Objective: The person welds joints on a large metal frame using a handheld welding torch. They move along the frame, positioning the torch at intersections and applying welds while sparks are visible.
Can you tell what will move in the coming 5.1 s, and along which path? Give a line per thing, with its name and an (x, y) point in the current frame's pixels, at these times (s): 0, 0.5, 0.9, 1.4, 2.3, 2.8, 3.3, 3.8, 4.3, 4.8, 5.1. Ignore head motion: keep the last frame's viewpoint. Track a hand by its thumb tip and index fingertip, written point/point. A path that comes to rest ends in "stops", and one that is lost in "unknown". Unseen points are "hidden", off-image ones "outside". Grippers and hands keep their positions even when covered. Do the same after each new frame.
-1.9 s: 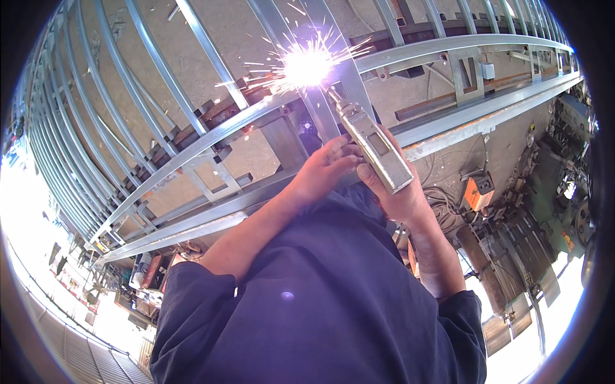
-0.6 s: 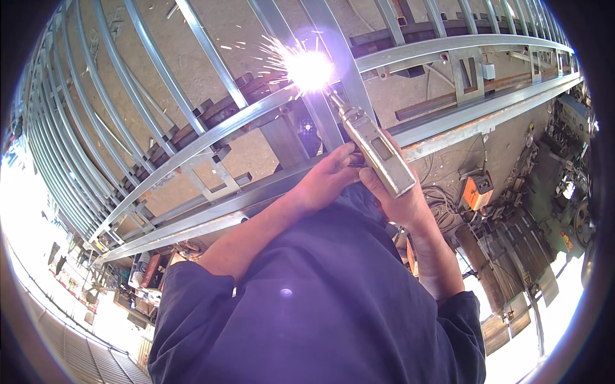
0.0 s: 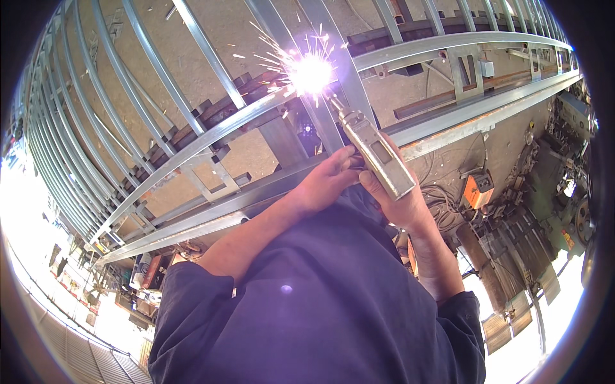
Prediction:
handheld welding torch with red-taped grip: (378, 152) (379, 155) (381, 158) (383, 162) (395, 140) stops
right hand: (362, 172)/(372, 131) (365, 177)/(373, 136) (367, 178)/(375, 137) (371, 185)/(381, 142) (381, 162)/(385, 123) (381, 159)/(384, 123) (380, 163)/(387, 127) (381, 163)/(390, 123) stops

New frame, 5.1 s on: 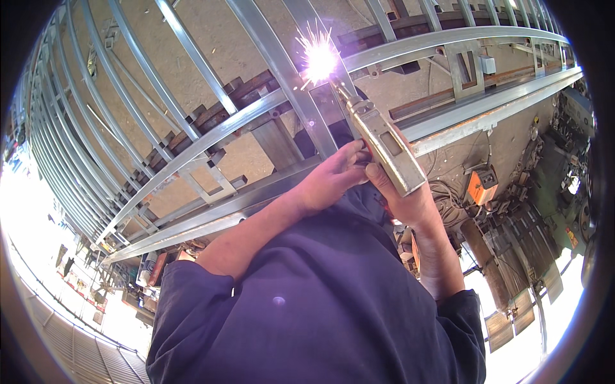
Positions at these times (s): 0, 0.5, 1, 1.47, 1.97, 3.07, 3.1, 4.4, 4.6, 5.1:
handheld welding torch with red-taped grip: (385, 145) (386, 146) (386, 148) (386, 151) (388, 154) (389, 161) (389, 161) (386, 147) stops
left hand: (372, 168)/(378, 140) (371, 171)/(375, 143) (371, 171)/(375, 145) (370, 175)/(373, 147) (371, 177)/(375, 151) (374, 185)/(380, 159) (374, 184)/(380, 158) (373, 174)/(377, 148) (371, 172)/(377, 147) (372, 177)/(379, 150)
right hand: (368, 165)/(378, 124) (369, 167)/(378, 126) (370, 167)/(378, 129) (371, 172)/(380, 131) (372, 175)/(383, 134) (373, 183)/(387, 141) (373, 183)/(387, 140) (370, 171)/(384, 128) (370, 169)/(381, 126) (374, 175)/(384, 133)

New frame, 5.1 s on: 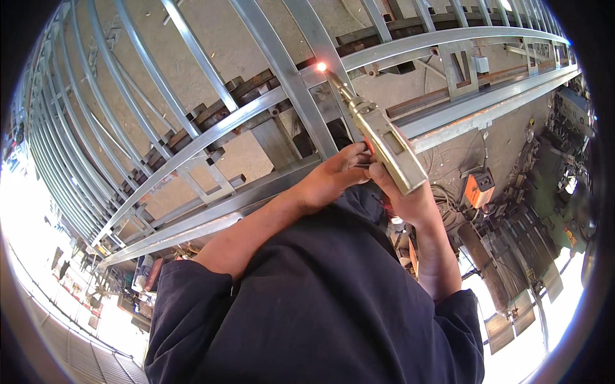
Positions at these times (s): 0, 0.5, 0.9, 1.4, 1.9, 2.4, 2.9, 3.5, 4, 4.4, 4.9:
handheld welding torch with red-taped grip: (387, 144) (531, 213) hidden (546, 203) (310, 7) (280, 11) (271, 11) (271, 14) (272, 13) (269, 10) (278, 8)
black sleeved torch cable: hidden (408, 232) (444, 269) (493, 286) (476, 289) (477, 271) (466, 271) (470, 275) (472, 279) (468, 275) (471, 283)
left hand: (371, 173)/(377, 147) (393, 245)/(417, 197) (369, 204)/(374, 190) (388, 204)/(380, 189) (394, 232)/(389, 213) (396, 232)/(402, 222) stops
right hand: (373, 169)/(382, 129) (531, 259)/(525, 174) unknown

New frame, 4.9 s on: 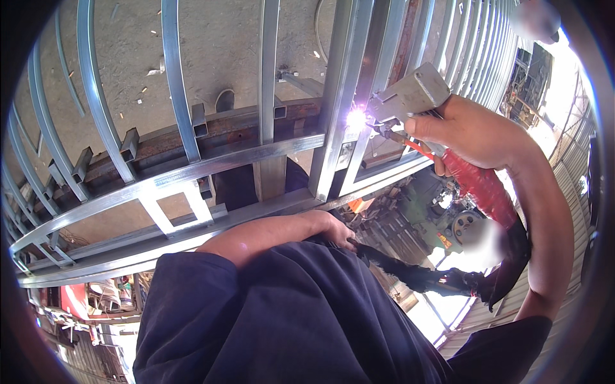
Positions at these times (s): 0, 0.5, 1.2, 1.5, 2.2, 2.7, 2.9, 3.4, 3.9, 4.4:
handheld welding torch with red-taped grip: (421, 108) (425, 111) (519, 169) (550, 176) (454, 102) (423, 103) stops
black sleeved torch cable: (452, 281) (453, 281) (445, 284) (446, 267) (402, 272) (422, 298) (431, 300) (428, 307) stops
left hand: (356, 255)/(350, 244) (357, 254)/(352, 241) (349, 243)/(342, 232) (344, 234)/(332, 218) (286, 269)/(278, 267) (307, 264)/(289, 257) (315, 261)/(294, 251) (310, 253)/(293, 246) (314, 252)/(296, 244) (315, 250)/(298, 242)
right hand: (407, 121)/(422, 141) (412, 126)/(421, 141) (528, 188)/(505, 164) (562, 185)/(537, 170) (469, 91)/(447, 96) (430, 91)/(412, 99) (427, 89)/(408, 101) (422, 82)/(407, 101) (422, 82)/(406, 100) (426, 92)/(407, 97)

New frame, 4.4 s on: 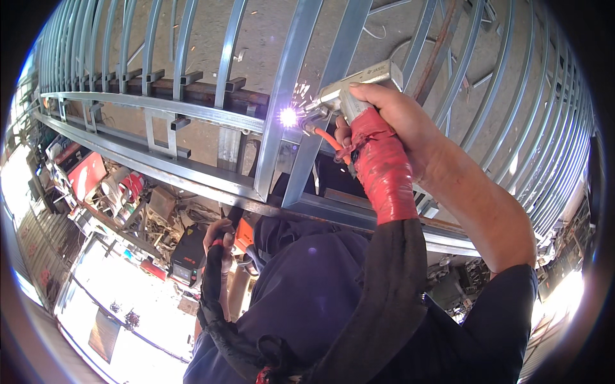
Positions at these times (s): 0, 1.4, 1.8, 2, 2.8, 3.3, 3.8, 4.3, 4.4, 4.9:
handheld welding torch with red-taped grip: (356, 102) (356, 110) (357, 114) (379, 120) (531, 219) (398, 270) (357, 277) (362, 266) (367, 264) (378, 263)
black sleeved torch cable: (269, 370) (269, 373) (265, 373) (266, 373) (356, 281) (342, 285) (323, 274) (338, 270) (341, 269) (355, 264)
left hand: (231, 235)/(227, 222) (238, 233)/(236, 220) (240, 233)/(235, 218) (238, 232)/(233, 218) (272, 227)/(273, 214) (290, 194)/(283, 176) (294, 188)/(295, 181) (292, 185)/(288, 184) (291, 185)/(287, 184) (287, 186)/(287, 182)
right hand: (354, 89)/(342, 99) (354, 95)/(344, 105) (356, 99)/(342, 111) (383, 98)/(361, 114) (557, 227)/(529, 189) (377, 281)/(387, 264) (338, 287)/(353, 270) (341, 280)/(368, 253) (347, 278)/(373, 251) (360, 274)/(384, 250)

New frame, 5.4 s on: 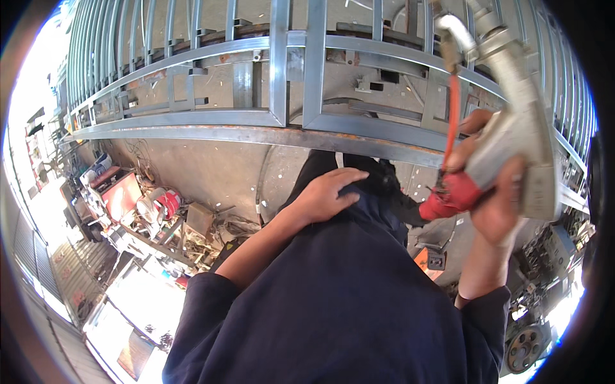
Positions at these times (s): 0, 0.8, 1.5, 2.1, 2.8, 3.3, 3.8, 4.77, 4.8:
handheld welding torch with red-taped grip: (509, 134) (458, 109) (423, 32) (396, 91) (382, 79) stops
black sleeved torch cable: (396, 200) (285, 312) (341, 297) (323, 343) (317, 342) (312, 342) (313, 344) (316, 353) (316, 353)
left hand: (355, 197)/(360, 181) (266, 243)/(256, 235) (295, 233)/(282, 228) (246, 261)/(231, 255) (249, 262)/(233, 255) (249, 259)/(233, 248) stops
right hand: (522, 164)/(486, 106) (472, 84)/(443, 105) (421, 12)/(404, 32) (396, 71)/(384, 92) (378, 64)/(373, 82) (375, 63)/(367, 86) stops

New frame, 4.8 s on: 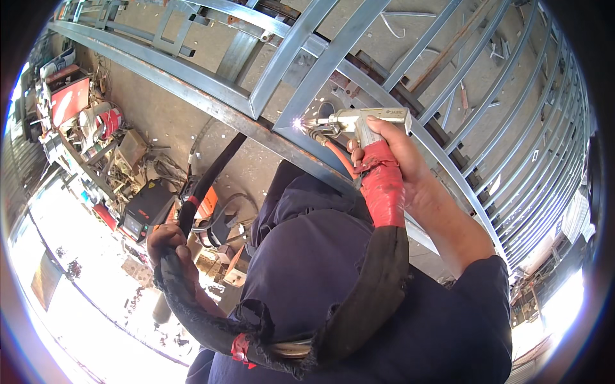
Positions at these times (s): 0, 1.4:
handheld welding torch with red-taped grip: (368, 132) (393, 160)
black sleeved torch cable: (242, 347) (222, 339)
left hand: (186, 248)/(170, 229) (182, 234)/(171, 219)
right hand: (371, 117)/(350, 130) (407, 146)/(378, 153)

